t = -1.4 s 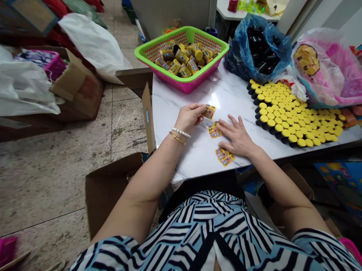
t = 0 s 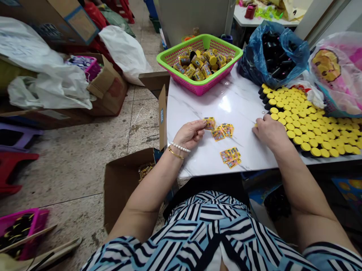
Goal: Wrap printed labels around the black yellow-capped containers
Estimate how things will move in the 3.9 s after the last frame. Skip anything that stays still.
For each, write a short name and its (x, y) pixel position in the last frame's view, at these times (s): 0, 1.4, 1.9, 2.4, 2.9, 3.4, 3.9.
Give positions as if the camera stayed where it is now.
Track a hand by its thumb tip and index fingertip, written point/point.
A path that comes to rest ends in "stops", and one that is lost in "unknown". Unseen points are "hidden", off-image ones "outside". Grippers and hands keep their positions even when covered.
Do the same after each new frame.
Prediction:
printed yellow label sleeve: (209, 123) (207, 121) (207, 117) (217, 104) (210, 104) (217, 104) (216, 107)
black yellow-capped container: (257, 126) (218, 120) (216, 116) (226, 104) (219, 104) (218, 104) (217, 107)
left hand: (209, 123)/(208, 123) (207, 120)/(207, 120) (204, 113)/(207, 118) (216, 99)/(214, 103) (217, 105)/(217, 104) (216, 102)/(217, 102) (218, 104)/(216, 107)
right hand: (256, 124)/(257, 122) (219, 125)/(219, 117) (216, 118)/(212, 113) (227, 109)/(225, 100) (224, 108)/(220, 97) (224, 108)/(219, 101) (218, 113)/(215, 102)

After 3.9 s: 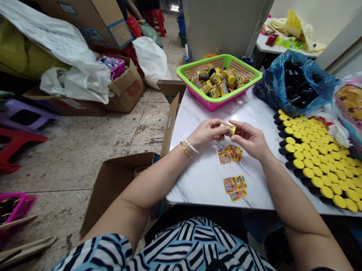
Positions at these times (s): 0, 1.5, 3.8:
green plastic basket: (219, 77) (219, 77) (57, 226)
pile of labelled containers: (218, 82) (218, 82) (64, 228)
left hand: (233, 127)/(229, 128) (226, 124)/(222, 122) outside
right hand: (231, 137)/(229, 123) (252, 122)/(249, 125) (120, 223)/(116, 193)

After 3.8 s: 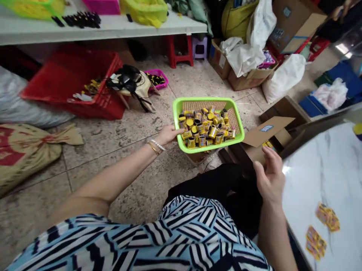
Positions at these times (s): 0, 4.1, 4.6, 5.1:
green plastic basket: (208, 123) (185, 138) (188, 137) (198, 134)
pink plastic basket: hidden (195, 136) (202, 131) (209, 130)
pile of labelled containers: (206, 127) hidden hidden (192, 142)
right hand: (258, 165)/(267, 149) (191, 144)/(193, 132) (196, 142)/(195, 132) (203, 138)/(205, 127)

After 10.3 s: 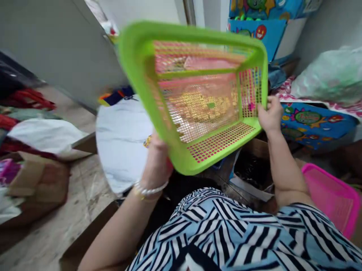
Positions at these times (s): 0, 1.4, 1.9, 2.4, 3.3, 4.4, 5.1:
green plastic basket: (201, 98) (243, 175) stops
pink plastic basket: (195, 94) hidden (116, 119) (127, 117) stops
black yellow-capped container: hidden hidden hidden (184, 119) (167, 128) stops
printed yellow label sleeve: hidden hidden hidden hidden (147, 139) (135, 145) (125, 152)

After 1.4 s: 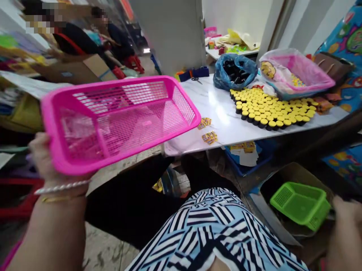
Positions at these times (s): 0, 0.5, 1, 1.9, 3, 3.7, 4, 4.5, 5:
pink plastic basket: hidden (185, 94) (192, 96) stops
black yellow-capped container: hidden hidden (241, 115) (221, 118) (221, 118) (221, 118) (221, 118) (221, 118) (210, 115)
printed yellow label sleeve: hidden hidden hidden (207, 122) (195, 123) (189, 126) (189, 127) (190, 119) (196, 118)

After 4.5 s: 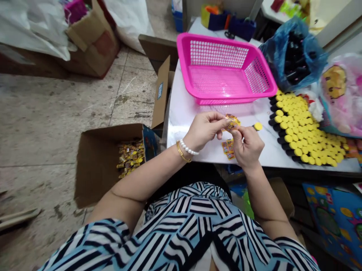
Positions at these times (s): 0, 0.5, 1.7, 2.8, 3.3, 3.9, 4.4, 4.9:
black yellow-capped container: (257, 127) (250, 121) (235, 117) (234, 118) (240, 115) (234, 120) (242, 123) (239, 134)
printed yellow label sleeve: (231, 125) (233, 121) (225, 117) (225, 114) (225, 113) (225, 115) (236, 117) (236, 130)
left hand: (234, 118)/(230, 123) (231, 118)/(232, 117) (224, 111)/(224, 114) (226, 108)/(226, 113) (223, 109)/(226, 110) (225, 109)/(225, 113) (227, 109)/(223, 105) (243, 134)/(243, 130)
right hand: (237, 130)/(235, 131) (254, 123)/(254, 115) (236, 125)/(236, 118) (234, 124)/(239, 115) (247, 119)/(245, 110) (234, 126)/(238, 116) (239, 128)/(246, 117) (242, 141)/(252, 124)

